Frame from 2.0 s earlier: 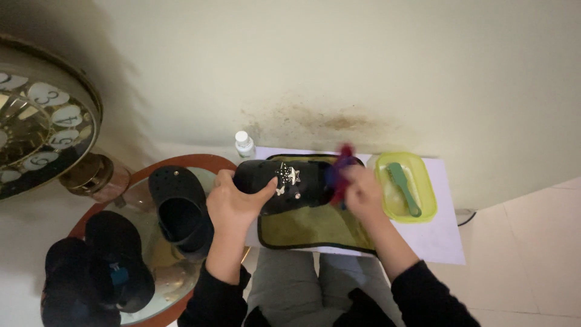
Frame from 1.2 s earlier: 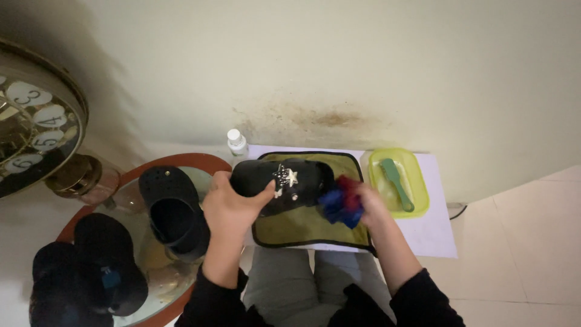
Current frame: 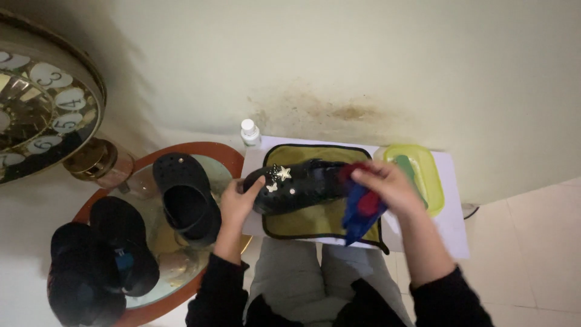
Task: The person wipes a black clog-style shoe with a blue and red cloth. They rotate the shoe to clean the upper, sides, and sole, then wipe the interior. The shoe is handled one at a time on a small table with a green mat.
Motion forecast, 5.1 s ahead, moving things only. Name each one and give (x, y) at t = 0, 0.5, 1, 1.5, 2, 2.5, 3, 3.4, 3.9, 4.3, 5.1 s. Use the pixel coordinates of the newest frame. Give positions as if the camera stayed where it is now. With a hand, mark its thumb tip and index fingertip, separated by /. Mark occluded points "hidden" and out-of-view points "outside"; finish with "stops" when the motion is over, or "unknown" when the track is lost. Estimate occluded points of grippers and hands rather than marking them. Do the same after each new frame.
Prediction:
black clog with star charms: (298, 186) (294, 186) (296, 189) (290, 193) (288, 197) (290, 199) (288, 194) (282, 193) (285, 194) (286, 191) (279, 188)
blue and red cloth: (361, 203) (345, 154) (324, 186) (306, 191) (310, 201) (315, 208) (319, 215) (311, 197) (308, 213) (335, 181) (314, 181)
left hand: (267, 178)/(248, 183) (262, 177)/(245, 175) (309, 215)/(290, 167) (304, 217)/(289, 171) (272, 231)/(247, 184) (266, 228)/(247, 177) (264, 224)/(249, 176) (262, 222)/(243, 175) stops
right hand: (353, 175)/(356, 171) (369, 134)/(369, 128) (342, 205)/(328, 192) (313, 189)/(304, 176) (312, 203)/(298, 197) (298, 216)/(289, 210) (309, 210)/(303, 215) (317, 199)/(314, 185) (314, 209)/(312, 216) (351, 174)/(341, 166) (327, 185)/(324, 186)

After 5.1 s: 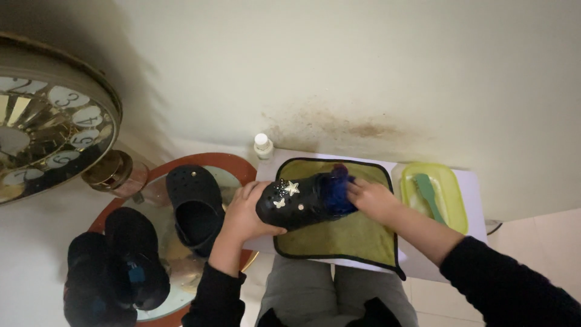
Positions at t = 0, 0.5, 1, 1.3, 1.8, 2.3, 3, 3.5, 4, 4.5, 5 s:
blue and red cloth: (338, 191) (347, 199) (340, 190) (335, 207) (356, 200) (332, 176) (360, 210) (327, 204) (347, 193) (362, 169) (318, 193)
left hand: (285, 237)/(272, 183) (287, 233)/(275, 179) (287, 230)/(273, 176) (290, 228)/(278, 174) (288, 230)/(278, 174) (293, 232)/(282, 176) (288, 231)/(278, 176) stops
right hand: (351, 195)/(348, 196) (359, 203)/(343, 197) (354, 203)/(343, 197) (339, 209)/(332, 210) (385, 201)/(371, 198) (331, 193)/(321, 190) (380, 223)/(374, 224) (341, 202)/(314, 201) (371, 191)/(349, 179) (380, 177)/(364, 158) (342, 239)/(328, 229)

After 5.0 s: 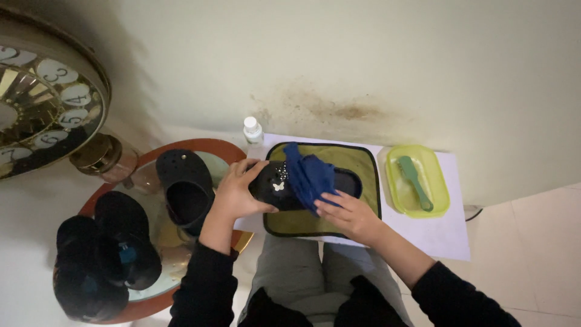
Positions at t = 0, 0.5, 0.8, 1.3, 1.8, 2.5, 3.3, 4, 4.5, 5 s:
black clog with star charms: (298, 187) (299, 186) (299, 185) (307, 189) (305, 190) (316, 180) (316, 166) (322, 168) (313, 160) (314, 174)
blue and red cloth: (309, 178) (378, 201) (370, 201) (390, 197) (341, 169) (362, 149) (331, 182) (333, 188) (357, 191) (343, 163)
left hand: (276, 211)/(269, 161) (274, 213)/(260, 166) (291, 212)/(280, 166) (300, 194)/(298, 192) (312, 181)/(309, 182) (309, 168)/(309, 163) (312, 160)/(308, 151) (319, 157)/(313, 152) (300, 156)/(300, 151) (297, 169)/(303, 156)
right hand: (332, 221)/(318, 213) (396, 200)/(386, 187) (392, 201)/(383, 187) (416, 172)/(406, 174) (334, 184)/(332, 167) (365, 171)/(364, 149) (331, 201)/(323, 193) (316, 217)/(310, 213) (389, 192)/(382, 204) (341, 186)/(328, 171)

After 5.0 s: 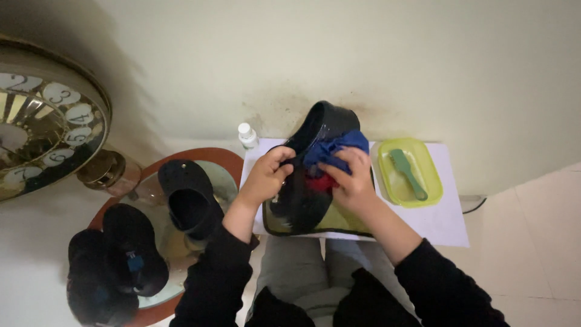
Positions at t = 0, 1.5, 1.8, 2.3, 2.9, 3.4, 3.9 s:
black clog with star charms: (307, 170) (299, 179) (301, 178) (310, 176) (335, 157) (311, 158) (303, 154)
blue and red cloth: (332, 156) (341, 153) (347, 145) (354, 180) (382, 145) (358, 159) (335, 154)
left hand: (290, 166)/(295, 154) (289, 171)/(291, 163) (291, 174)/(293, 166) (285, 174)/(289, 163) (306, 180)/(308, 148) (300, 150)/(297, 150) (309, 163)/(304, 160)
right hand: (332, 179)/(318, 165) (353, 167)/(343, 147) (355, 155)/(341, 137) (365, 150)/(356, 151) (343, 179)/(375, 129) (377, 141)/(371, 136) (347, 158)/(324, 149)

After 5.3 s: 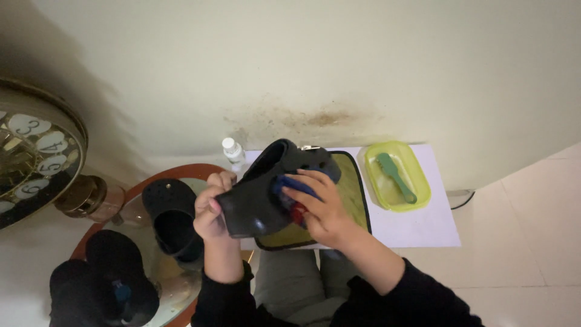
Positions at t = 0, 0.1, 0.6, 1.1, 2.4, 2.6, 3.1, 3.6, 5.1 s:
black clog with star charms: (271, 191) (272, 194) (270, 190) (268, 196) (269, 186) (267, 182) (269, 173) (268, 164) (268, 168)
blue and red cloth: (296, 194) (310, 191) (322, 172) (324, 181) (310, 172) (322, 179) (327, 158) (301, 169) (302, 154)
left hand: (211, 200)/(224, 208) (210, 205)/(223, 211) (217, 196)/(231, 200) (214, 203)/(228, 207) (221, 175)/(231, 183) (219, 171)/(225, 174) (231, 159)/(236, 165) (238, 149)/(240, 155) (240, 152)/(244, 159)
right hand: (301, 205)/(283, 189) (325, 197)/(302, 184) (341, 180)/(322, 167) (337, 175)/(325, 172) (319, 187)/(307, 172) (330, 191)/(313, 179) (331, 165)/(319, 150) (312, 192)/(296, 179) (304, 184)/(287, 166)

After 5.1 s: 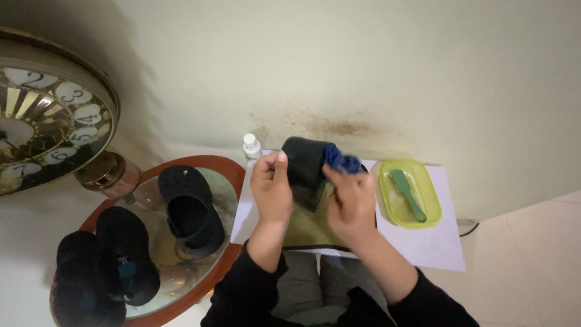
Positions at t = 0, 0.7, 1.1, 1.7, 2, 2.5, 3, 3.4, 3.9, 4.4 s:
blue and red cloth: (340, 161) (333, 180) (347, 142) (346, 145) (327, 194) (343, 168) (354, 153) (351, 167) (347, 152) (337, 159)
left hand: (279, 151)/(283, 158) (275, 154)/(278, 161) (280, 154)/(282, 161) (273, 154)/(277, 160) (264, 152)/(271, 158) (261, 156)/(268, 158) (261, 155)/(267, 157) (285, 163)/(283, 160) (294, 164)/(262, 158) (291, 165)/(262, 162)
right hand: (337, 190)/(325, 170) (335, 208)/(320, 193) (347, 170)/(337, 151) (352, 173)/(348, 147) (334, 221)/(322, 205) (336, 200)/(325, 178) (329, 196)/(361, 141) (318, 207)/(352, 140) (342, 171)/(359, 141) (317, 188)/(323, 167)

